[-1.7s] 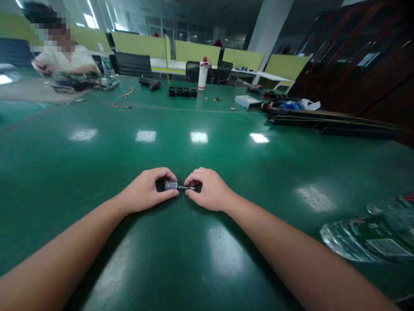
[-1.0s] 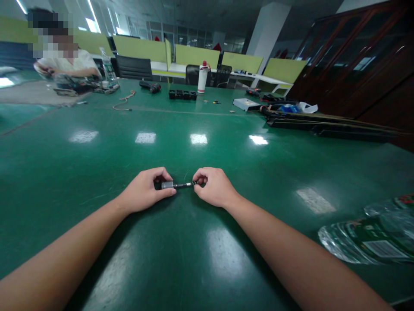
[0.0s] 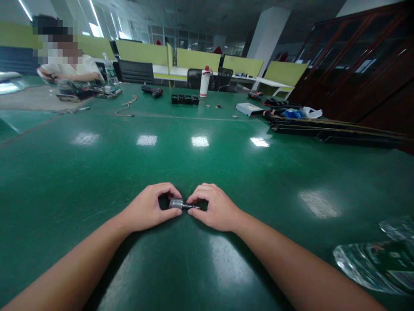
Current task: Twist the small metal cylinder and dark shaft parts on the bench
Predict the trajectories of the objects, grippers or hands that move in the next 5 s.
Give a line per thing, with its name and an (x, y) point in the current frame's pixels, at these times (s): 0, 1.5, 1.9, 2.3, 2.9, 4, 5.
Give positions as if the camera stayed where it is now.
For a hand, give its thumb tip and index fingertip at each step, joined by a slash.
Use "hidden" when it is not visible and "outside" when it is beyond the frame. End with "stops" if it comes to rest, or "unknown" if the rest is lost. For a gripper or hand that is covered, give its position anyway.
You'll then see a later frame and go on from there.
small dark ribbed shaft sleeve: (190, 206) (205, 190) (201, 197) (190, 203) stops
right hand: (190, 212)/(188, 207) (203, 194)/(201, 193) (199, 200)/(196, 198) (193, 207)/(187, 198) (190, 210)/(185, 204) stops

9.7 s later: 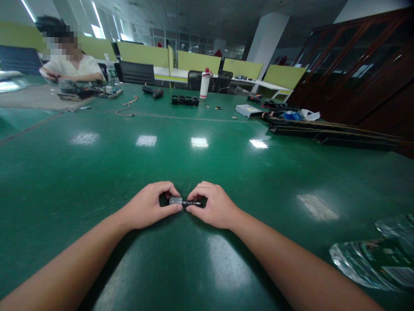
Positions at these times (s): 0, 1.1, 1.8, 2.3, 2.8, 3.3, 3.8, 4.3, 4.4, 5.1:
small dark ribbed shaft sleeve: (190, 203) (190, 203) (204, 192) (193, 199) (188, 201) stops
right hand: (189, 208)/(189, 205) (191, 207)/(190, 204) (201, 196)/(201, 194) (194, 202)/(190, 198) (188, 206)/(185, 201) (186, 209)/(184, 204) stops

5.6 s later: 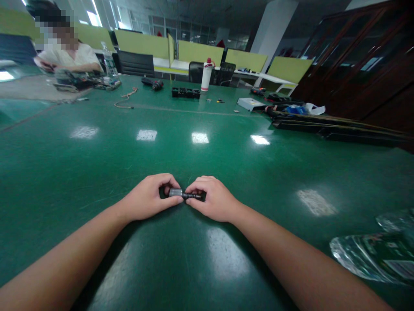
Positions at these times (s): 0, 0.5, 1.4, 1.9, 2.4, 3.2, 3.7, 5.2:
right hand: (189, 201)/(187, 197) (188, 201)/(186, 197) (188, 201)/(186, 196) (188, 201)/(186, 197) (188, 201)/(186, 197) (187, 202)/(187, 198) (196, 196)/(195, 194) (187, 204)/(184, 197)

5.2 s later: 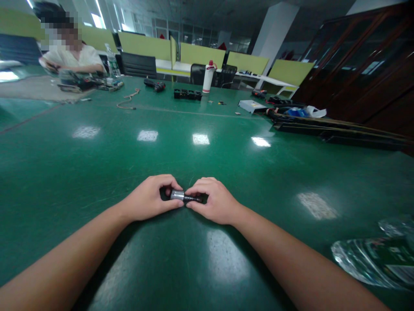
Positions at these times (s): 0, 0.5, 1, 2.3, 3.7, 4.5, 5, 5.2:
left hand: (182, 202)/(181, 195) (182, 206)/(179, 197) (180, 207)/(179, 197) (178, 202)/(175, 193) (183, 195)/(180, 193) stops
right hand: (188, 205)/(185, 198) (188, 206)/(186, 200) (189, 205)/(188, 200) (194, 198)/(194, 196) (192, 198)/(187, 196) (191, 200)/(187, 197) stops

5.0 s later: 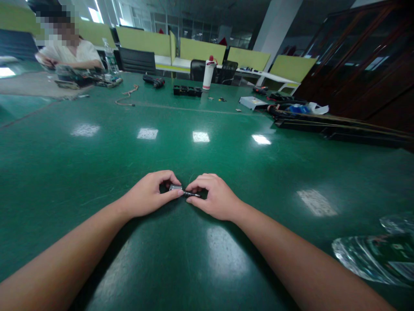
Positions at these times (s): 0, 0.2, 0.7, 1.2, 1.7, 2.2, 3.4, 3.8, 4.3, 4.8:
small dark ribbed shaft sleeve: (189, 194) (189, 193) (190, 194) (190, 195) (194, 196) (204, 191) (189, 194) stops
left hand: (184, 191)/(179, 190) (184, 192)/(179, 190) (184, 192)/(179, 191) (184, 192)/(179, 191) (183, 193)/(179, 191) (181, 194)/(175, 190) (179, 201)/(178, 194) stops
right hand: (188, 200)/(187, 195) (190, 198)/(189, 195) (188, 200)/(191, 196) (188, 199)/(192, 196) (193, 201)/(196, 197) (201, 196)/(203, 193) (188, 200)/(184, 194) (189, 204)/(188, 196) (189, 203)/(189, 197) (191, 201)/(192, 197)

